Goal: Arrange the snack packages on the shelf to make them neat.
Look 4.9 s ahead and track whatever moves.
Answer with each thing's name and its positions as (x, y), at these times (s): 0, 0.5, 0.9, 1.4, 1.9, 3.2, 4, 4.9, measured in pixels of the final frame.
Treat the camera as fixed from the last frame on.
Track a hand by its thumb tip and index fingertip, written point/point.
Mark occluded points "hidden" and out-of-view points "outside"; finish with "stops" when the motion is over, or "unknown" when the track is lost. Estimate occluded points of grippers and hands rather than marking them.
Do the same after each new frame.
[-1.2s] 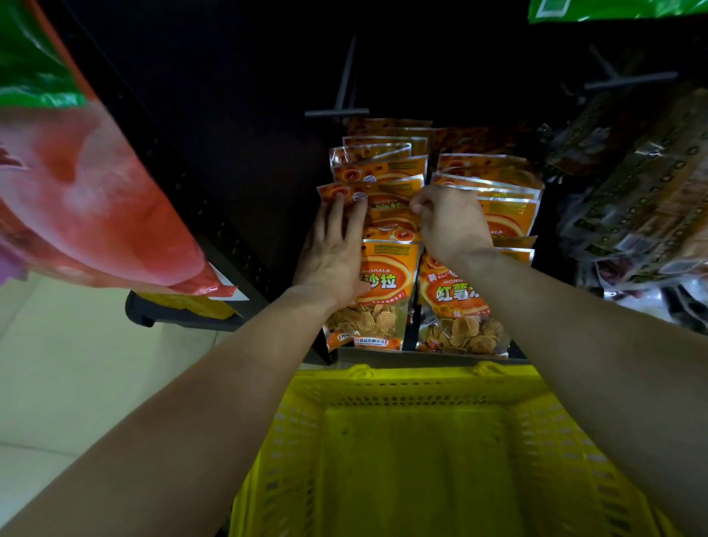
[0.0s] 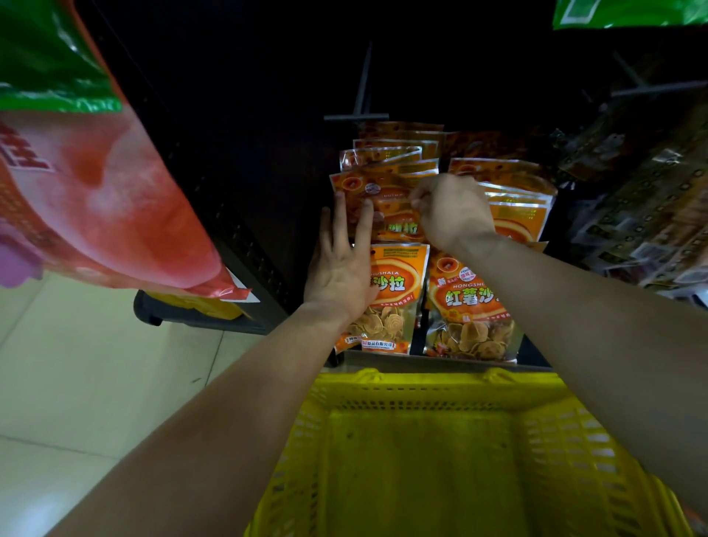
orange sweet potato snack packet: (383, 207) (380, 202) (390, 208) (395, 214) (391, 212) (379, 219) (384, 218) (400, 218)
left hand: (382, 287)/(365, 197) (382, 288)/(371, 209) (382, 220)/(374, 208) (378, 199)/(382, 200) (377, 194)/(379, 194) (403, 271)/(381, 220) (401, 268)/(372, 204) (394, 250)/(377, 178)
right hand: (420, 199)/(410, 200) (418, 187)/(411, 151) (416, 193)/(411, 180) (419, 187)/(407, 176) (417, 174)/(404, 166) (403, 208)/(405, 194) (396, 204)/(394, 205) (398, 299)/(396, 255)

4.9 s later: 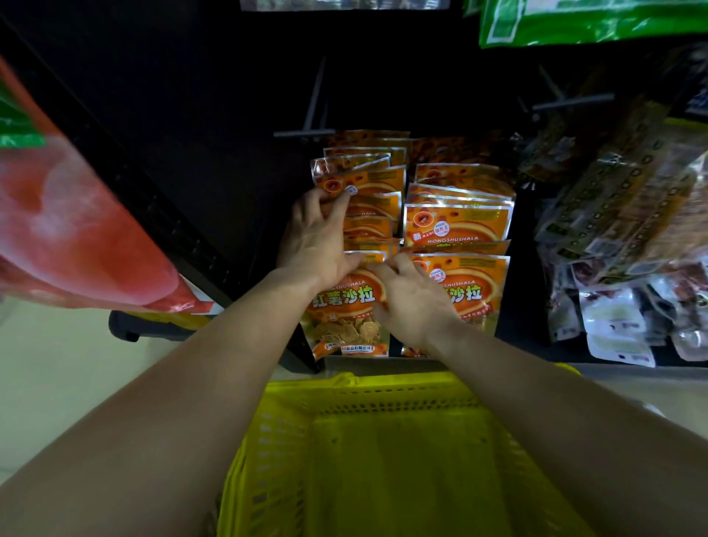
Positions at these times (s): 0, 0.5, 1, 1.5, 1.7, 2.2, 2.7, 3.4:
orange sweet potato snack packet: (365, 184) (380, 187) (378, 197) (365, 220) (361, 220) (362, 222) (360, 221) (370, 212)
orange snack packet with creased silver edge: (351, 164) (351, 164) (351, 164) (371, 187) (371, 188) (372, 188) (374, 186) (377, 177)
left hand: (365, 255)/(345, 187) (361, 165)/(351, 153) (366, 178)/(368, 175) (361, 167)/(357, 163) (365, 170)/(360, 154) (362, 168)/(354, 157) (360, 164)/(359, 162) (362, 161)/(358, 145)
right hand: (371, 304)/(367, 260) (370, 283)/(385, 190) (362, 281)/(368, 198) (364, 282)/(373, 201) (363, 283)/(373, 202) (363, 284)/(374, 203) (364, 284)/(374, 203) (367, 274)/(383, 185)

